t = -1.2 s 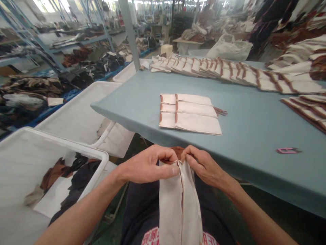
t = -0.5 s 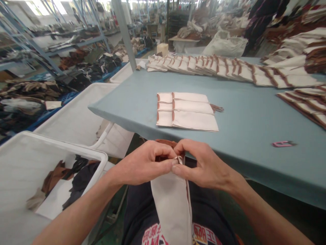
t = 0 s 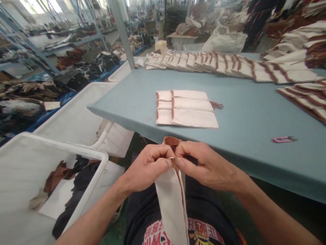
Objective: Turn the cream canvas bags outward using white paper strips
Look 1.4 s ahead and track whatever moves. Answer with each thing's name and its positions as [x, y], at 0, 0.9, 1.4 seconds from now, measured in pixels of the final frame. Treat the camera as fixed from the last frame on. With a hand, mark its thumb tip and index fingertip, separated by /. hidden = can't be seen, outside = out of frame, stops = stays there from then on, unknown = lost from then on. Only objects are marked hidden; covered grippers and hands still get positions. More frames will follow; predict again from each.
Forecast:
cream canvas bag with brown trim: [172, 194] [174, 164] [173, 176]
left hand: [170, 163]/[171, 171] [173, 147]/[172, 162] [174, 155]/[177, 168]
right hand: [175, 159]/[186, 167] [174, 149]/[181, 156] [186, 174]/[180, 173]

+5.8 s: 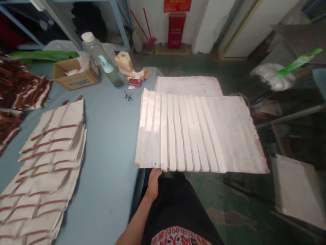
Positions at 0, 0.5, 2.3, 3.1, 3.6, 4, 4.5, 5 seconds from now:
white paper strip: [164, 133] [164, 134] [164, 135] [163, 143] [161, 115] [155, 88] [137, 114] [104, 212]
left hand: [161, 168]/[164, 166] [163, 168]/[165, 169] [153, 163]/[157, 170] [162, 135]/[159, 150] [166, 97]/[162, 105] [164, 70]/[162, 72] [148, 93]/[145, 113] [88, 244]/[112, 232]

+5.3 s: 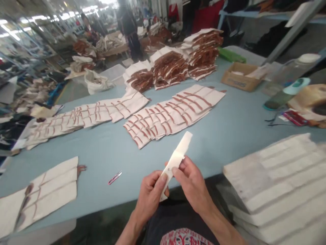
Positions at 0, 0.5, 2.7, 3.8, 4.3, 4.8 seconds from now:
white paper strip: [175, 162] [126, 167] hidden hidden hidden hidden
left hand: [167, 174]/[169, 187] [116, 184]/[128, 190] [164, 185]/[160, 183] [259, 178]/[249, 176] [264, 178]/[261, 176] [267, 175]/[265, 177]
right hand: [171, 167]/[170, 163] [120, 167]/[125, 162] [217, 208]/[212, 207] [268, 182]/[261, 180] [270, 186]/[262, 183] [258, 181]/[256, 183]

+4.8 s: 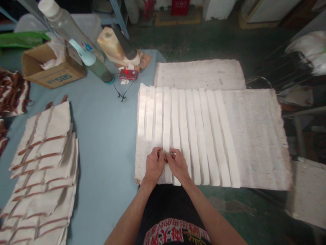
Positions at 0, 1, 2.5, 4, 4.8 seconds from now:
left hand: [161, 151]/[163, 151] [164, 147]/[163, 144] [164, 144]/[168, 144] [165, 147]/[165, 148] [160, 163]/[165, 158]

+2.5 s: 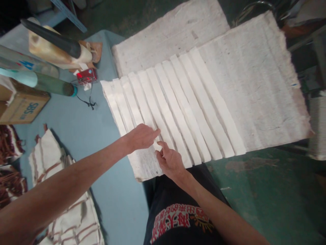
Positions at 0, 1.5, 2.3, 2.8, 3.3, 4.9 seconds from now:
white paper strip: [148, 119] [150, 122] [159, 126] [162, 143] [172, 137] hidden
left hand: [152, 138]/[156, 136] [154, 141]/[154, 141] [154, 157]/[158, 152] [158, 154]/[158, 151] [152, 151]/[155, 155] [137, 147]/[142, 142]
right hand: [158, 152]/[158, 144] [157, 141]/[158, 142] [158, 141]/[162, 143] [149, 138]/[157, 140] [153, 130]/[160, 138] unknown

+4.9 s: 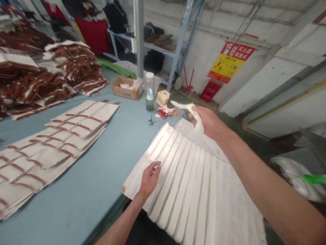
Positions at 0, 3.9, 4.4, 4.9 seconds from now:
left hand: [163, 164]/[163, 164] outside unknown

